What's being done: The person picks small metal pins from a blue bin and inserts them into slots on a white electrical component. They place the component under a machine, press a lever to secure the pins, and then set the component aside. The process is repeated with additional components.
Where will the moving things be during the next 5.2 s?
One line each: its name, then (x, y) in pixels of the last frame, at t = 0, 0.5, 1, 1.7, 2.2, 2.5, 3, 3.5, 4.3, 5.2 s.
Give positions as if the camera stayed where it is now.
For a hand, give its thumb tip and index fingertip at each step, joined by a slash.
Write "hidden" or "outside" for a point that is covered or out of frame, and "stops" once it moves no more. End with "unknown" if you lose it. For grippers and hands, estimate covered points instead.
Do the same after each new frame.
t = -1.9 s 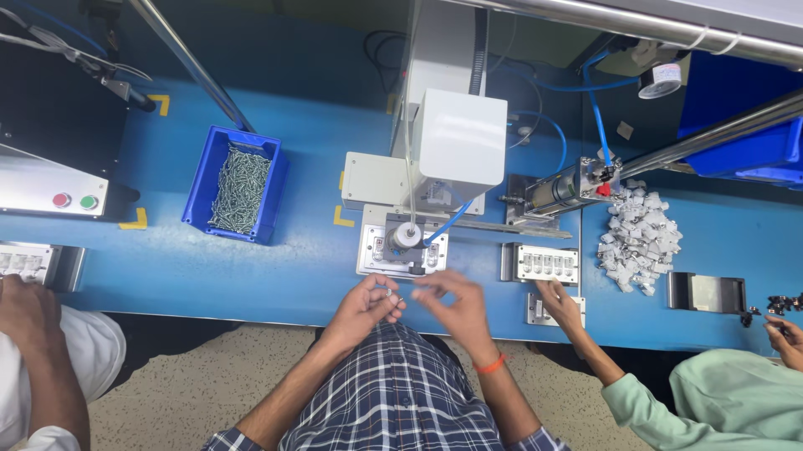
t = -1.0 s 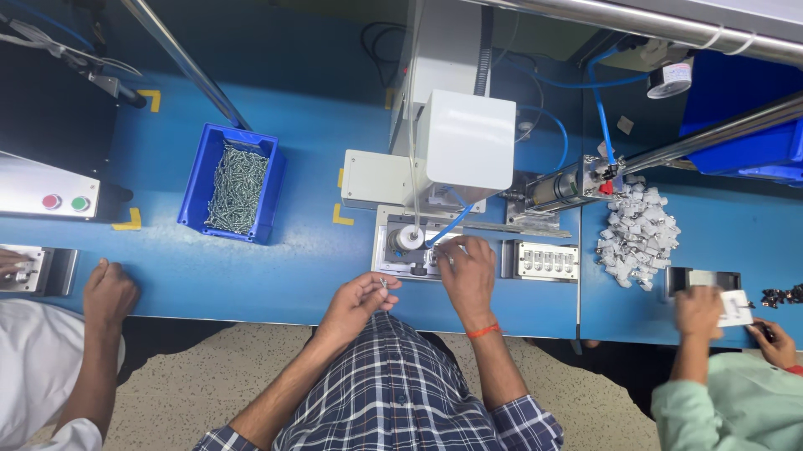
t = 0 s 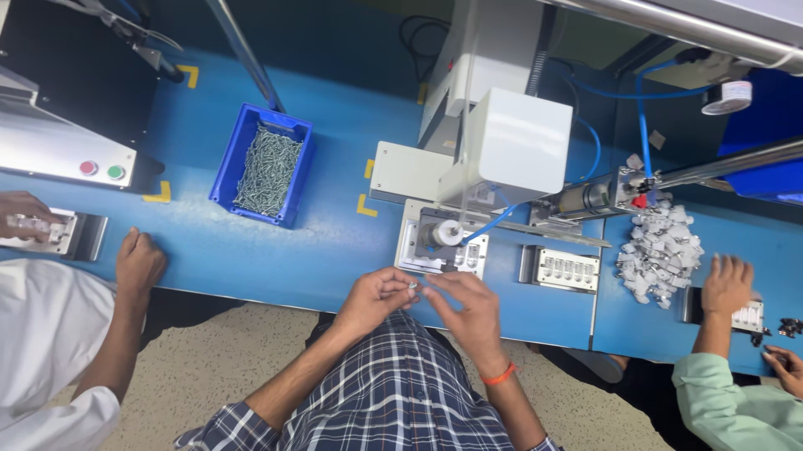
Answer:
metal five-slot fixture tray: (447, 251) (447, 251) (447, 251) (447, 251) (447, 251) (447, 251) (447, 251) (447, 251) (447, 251) (245, 194)
handful of small metal pins: (409, 289) (392, 275) (374, 284) (378, 281) (392, 280) (394, 277) (362, 270) (384, 275) hidden hidden
left hand: (412, 290)/(415, 285) (391, 279)/(398, 273) (386, 287)/(389, 276) (394, 286)/(391, 280) (396, 286)/(393, 278) (397, 284)/(393, 264) (365, 268)/(363, 258) (387, 281)/(384, 264) (357, 282)/(362, 265) (274, 325)/(274, 318)
right hand: (428, 290)/(431, 275) (421, 277)/(421, 270) (415, 257)/(416, 251) (420, 257)/(420, 250) (398, 287)/(401, 277) (404, 285)/(403, 278) (408, 260)/(409, 253) (395, 288)/(392, 275) (396, 253)/(405, 245) (271, 212)/(280, 174)

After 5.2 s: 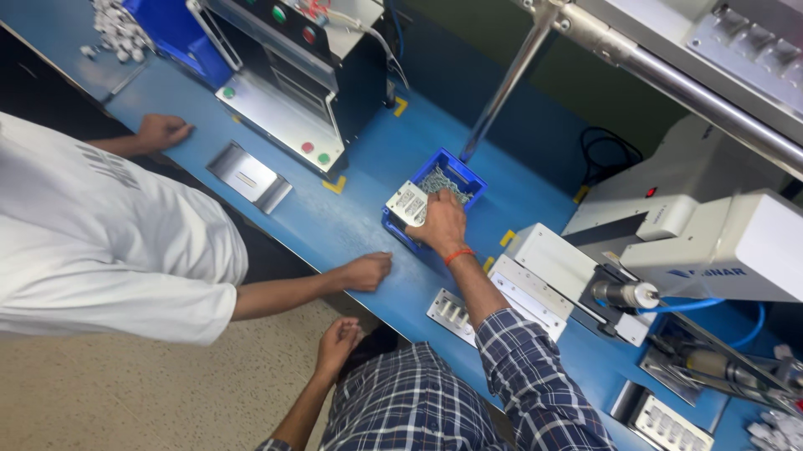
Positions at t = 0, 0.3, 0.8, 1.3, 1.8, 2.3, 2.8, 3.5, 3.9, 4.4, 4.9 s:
metal five-slot fixture tray: (413, 207) (241, 164) stops
metal five-slot fixture tray: (457, 316) (457, 316) (451, 318) outside outside stops
metal five-slot fixture tray: (671, 428) (671, 428) (671, 428) (671, 428) (662, 409) (525, 305) (514, 303) stops
left hand: (360, 319)/(362, 313) (334, 334)/(338, 332) (337, 326)/(344, 322) (349, 326)/(347, 323) (389, 311)/(387, 315) (426, 273)/(437, 278) (438, 287)/(429, 278) (382, 293)/(380, 284) (399, 219)/(400, 217) (429, 208)/(428, 190) (418, 190)/(422, 187)
right hand: (408, 227)/(430, 200) (406, 258)/(422, 244) (428, 334)/(445, 315) outside/(626, 450) (613, 421)/(625, 375) (472, 314)/(493, 273) (485, 333)/(523, 286) (610, 249)/(633, 226) (486, 369)/(523, 349) (492, 371)/(533, 351) (495, 373)/(537, 352)

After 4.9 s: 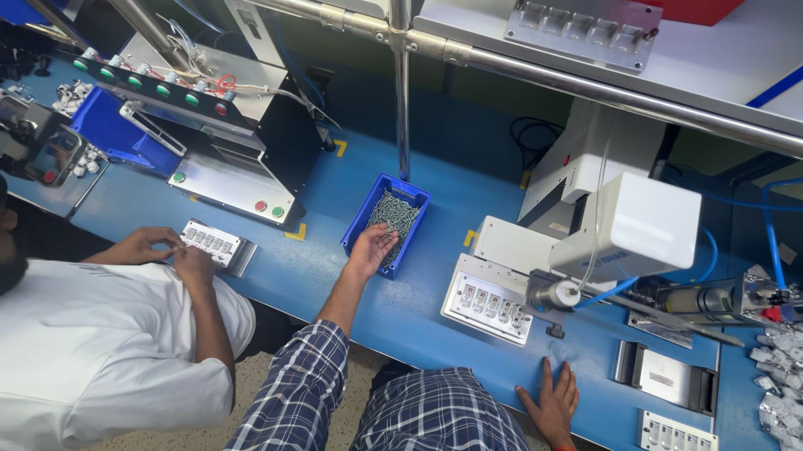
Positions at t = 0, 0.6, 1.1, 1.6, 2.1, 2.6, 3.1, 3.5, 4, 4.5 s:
handful of small metal pins: (380, 239) (382, 238) (381, 238) (381, 239) (416, 292) (466, 339) (474, 346) (481, 350) (459, 345) (458, 353)
left hand: (385, 220)/(388, 217) (377, 206)/(394, 212) (383, 216)/(392, 209) (377, 221)/(390, 211) (418, 284)/(423, 275) (466, 335)/(480, 320) (473, 343)/(488, 327) (477, 346)/(488, 344) (465, 339)/(479, 340) (467, 348)/(477, 352)
right hand: (512, 380)/(547, 347) (510, 379)/(545, 345) (507, 381)/(544, 346) (507, 381)/(543, 346) (505, 397)/(512, 382) (484, 353)/(488, 338) (489, 353)/(492, 341) (494, 354)/(498, 348) (537, 335)/(540, 329) (533, 333)/(537, 328)

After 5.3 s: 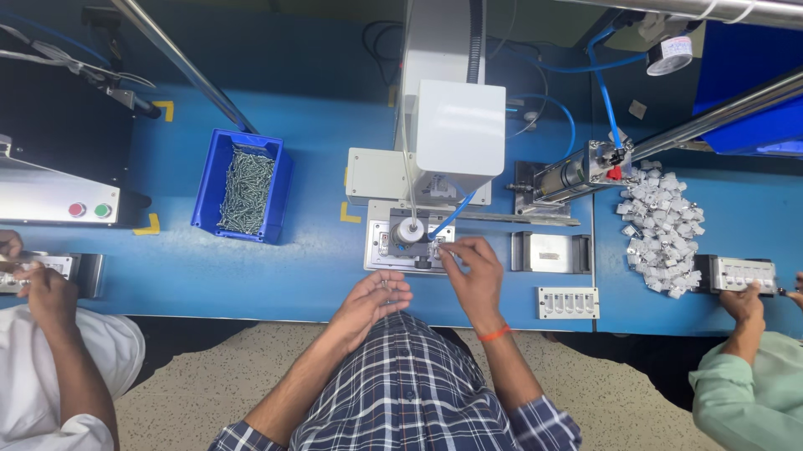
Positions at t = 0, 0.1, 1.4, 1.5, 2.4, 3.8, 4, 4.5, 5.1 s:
handful of small metal pins: (384, 289) (384, 289) (388, 285) (382, 284) (381, 291) (350, 281) (350, 280) (356, 275) (365, 275)
left hand: (391, 287)/(402, 280) (390, 289)/(401, 280) (391, 285)/(405, 271) (387, 287)/(398, 272) (386, 293)/(397, 283) (360, 278)/(359, 269) (360, 278)/(358, 268) (364, 276)/(362, 264) (378, 278)/(374, 267)
right hand: (442, 255)/(444, 247) (440, 250)/(441, 244) (432, 279)/(435, 273) (444, 262)/(447, 254) (442, 243)/(442, 233) (395, 246)/(394, 240) (399, 249)/(400, 243) (404, 249)/(404, 241) (396, 256)/(401, 242)

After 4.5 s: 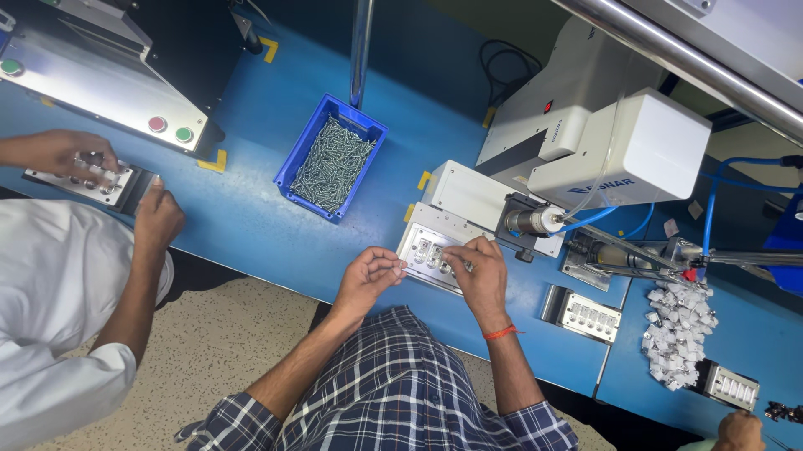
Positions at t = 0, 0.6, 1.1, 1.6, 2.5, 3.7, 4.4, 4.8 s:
metal five-slot fixture tray: (85, 174) (85, 174) (85, 174) (85, 174) (85, 174) (85, 174) (326, 249) (377, 276)
metal five-slot fixture tray: (439, 257) (439, 257) (439, 257) (439, 257) (439, 257) (354, 195) (272, 215) (272, 215)
handful of small metal pins: (388, 267) (398, 270) (422, 273) hidden hidden hidden hidden hidden
left hand: (396, 271)/(396, 258) (410, 277)/(408, 265) (422, 277)/(424, 264) (384, 266)/(387, 257) (370, 293)/(370, 275) (271, 313)/(275, 313) (268, 328)/(272, 331) (277, 302)/(280, 302)
right hand: (445, 258)/(446, 251) (434, 262)/(443, 250) (432, 283)/(430, 272) (431, 250)/(434, 245) (433, 248)/(436, 243) (361, 221)/(376, 177) (331, 284)/(331, 257) (382, 303)/(379, 280)

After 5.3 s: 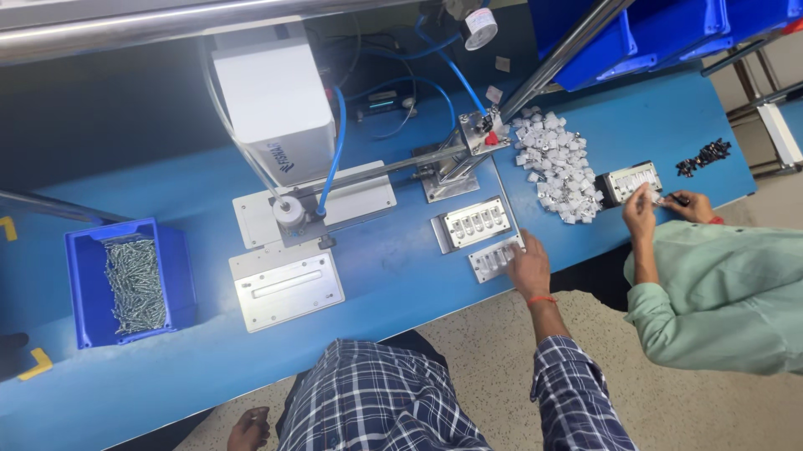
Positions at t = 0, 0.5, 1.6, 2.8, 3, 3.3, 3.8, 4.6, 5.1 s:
metal five-slot fixture tray: (477, 222) (461, 221) (284, 285) (256, 300) stops
handful of small metal pins: hidden hidden hidden hidden hidden hidden (186, 274) (200, 262) (195, 266)
left hand: (272, 395)/(275, 395) (282, 384)/(283, 392) (270, 297)/(274, 290) (169, 282)/(163, 274) (191, 265)/(177, 243) (204, 252)/(190, 245) (174, 251)/(175, 255) (189, 254)/(195, 235) (172, 251)/(188, 237)
right hand: (511, 258)/(509, 241) (477, 239)/(460, 202) (350, 223)/(350, 205) (386, 309)/(402, 260) (387, 308)/(408, 255) (393, 306)/(413, 252) (402, 303)/(420, 246) stops

